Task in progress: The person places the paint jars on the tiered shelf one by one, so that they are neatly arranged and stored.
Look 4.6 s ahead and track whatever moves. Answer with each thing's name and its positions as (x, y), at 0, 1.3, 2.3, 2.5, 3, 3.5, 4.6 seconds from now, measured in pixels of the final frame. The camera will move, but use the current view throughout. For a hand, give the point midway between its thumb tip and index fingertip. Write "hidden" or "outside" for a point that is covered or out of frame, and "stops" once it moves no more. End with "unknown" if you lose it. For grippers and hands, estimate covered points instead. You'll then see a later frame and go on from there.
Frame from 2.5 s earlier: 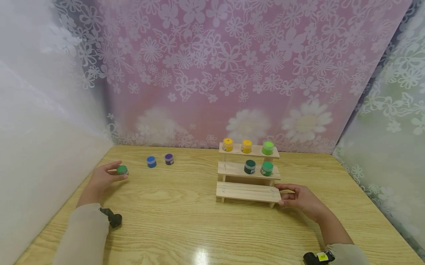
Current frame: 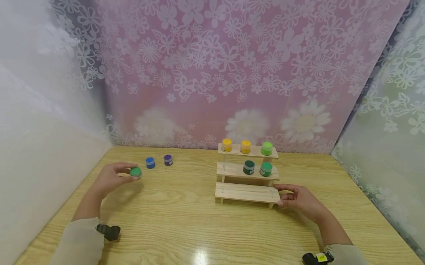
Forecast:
green paint jar: (135, 173) (159, 172) (184, 170) (191, 170) (205, 170) (217, 168) (227, 165)
left hand: (143, 171) (166, 170) (191, 170) (198, 169) (212, 170) (223, 168) (233, 163)

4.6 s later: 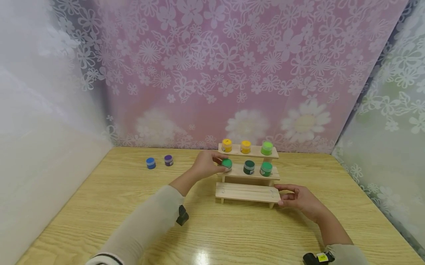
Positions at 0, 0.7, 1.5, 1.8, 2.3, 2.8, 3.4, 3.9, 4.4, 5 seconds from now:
left hand: (233, 164) (229, 164) (214, 166) (209, 166) (198, 164) (187, 163) (171, 163) (163, 161) (156, 160) (155, 158)

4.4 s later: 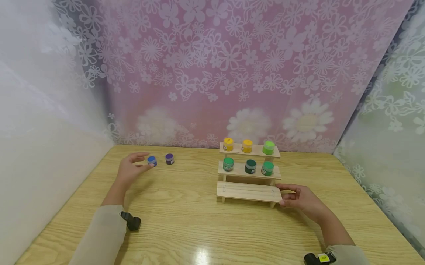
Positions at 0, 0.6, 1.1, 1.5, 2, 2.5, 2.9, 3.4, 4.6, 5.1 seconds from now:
blue paint jar: (152, 161) (152, 161) (152, 161) (152, 161) (152, 161) (153, 163) (155, 163) (161, 163) (177, 165) (187, 168)
left hand: (157, 159) (156, 157) (159, 158) (159, 160) (159, 161) (161, 161) (163, 162) (170, 162) (184, 165) (194, 168)

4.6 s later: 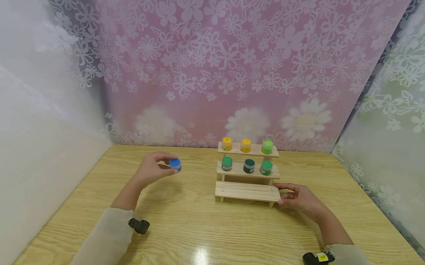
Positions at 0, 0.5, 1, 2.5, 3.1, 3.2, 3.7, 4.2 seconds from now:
blue paint jar: (175, 165) (185, 169) (197, 171) (236, 190) (241, 185) (243, 186) (250, 190) (256, 189)
left hand: (182, 165) (192, 168) (204, 172) (243, 191) (247, 186) (249, 186) (257, 191) (263, 189)

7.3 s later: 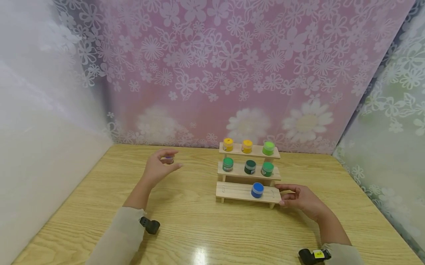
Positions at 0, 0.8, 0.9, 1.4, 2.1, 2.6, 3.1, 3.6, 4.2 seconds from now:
purple paint jar: (169, 158) (169, 158) (169, 158) (169, 158) (170, 159) (172, 161) (173, 160) (178, 160) (185, 165)
left hand: (185, 158) (177, 155) (177, 155) (174, 155) (176, 158) (178, 159) (179, 158) (184, 159) (191, 164)

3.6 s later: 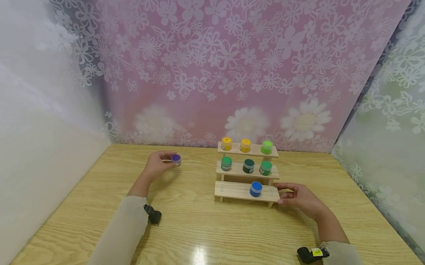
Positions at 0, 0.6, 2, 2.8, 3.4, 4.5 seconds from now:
purple paint jar: (176, 160) (183, 164) (215, 181) (235, 187) stops
left hand: (183, 158) (190, 164) (220, 180) (240, 186) (242, 187) (216, 185)

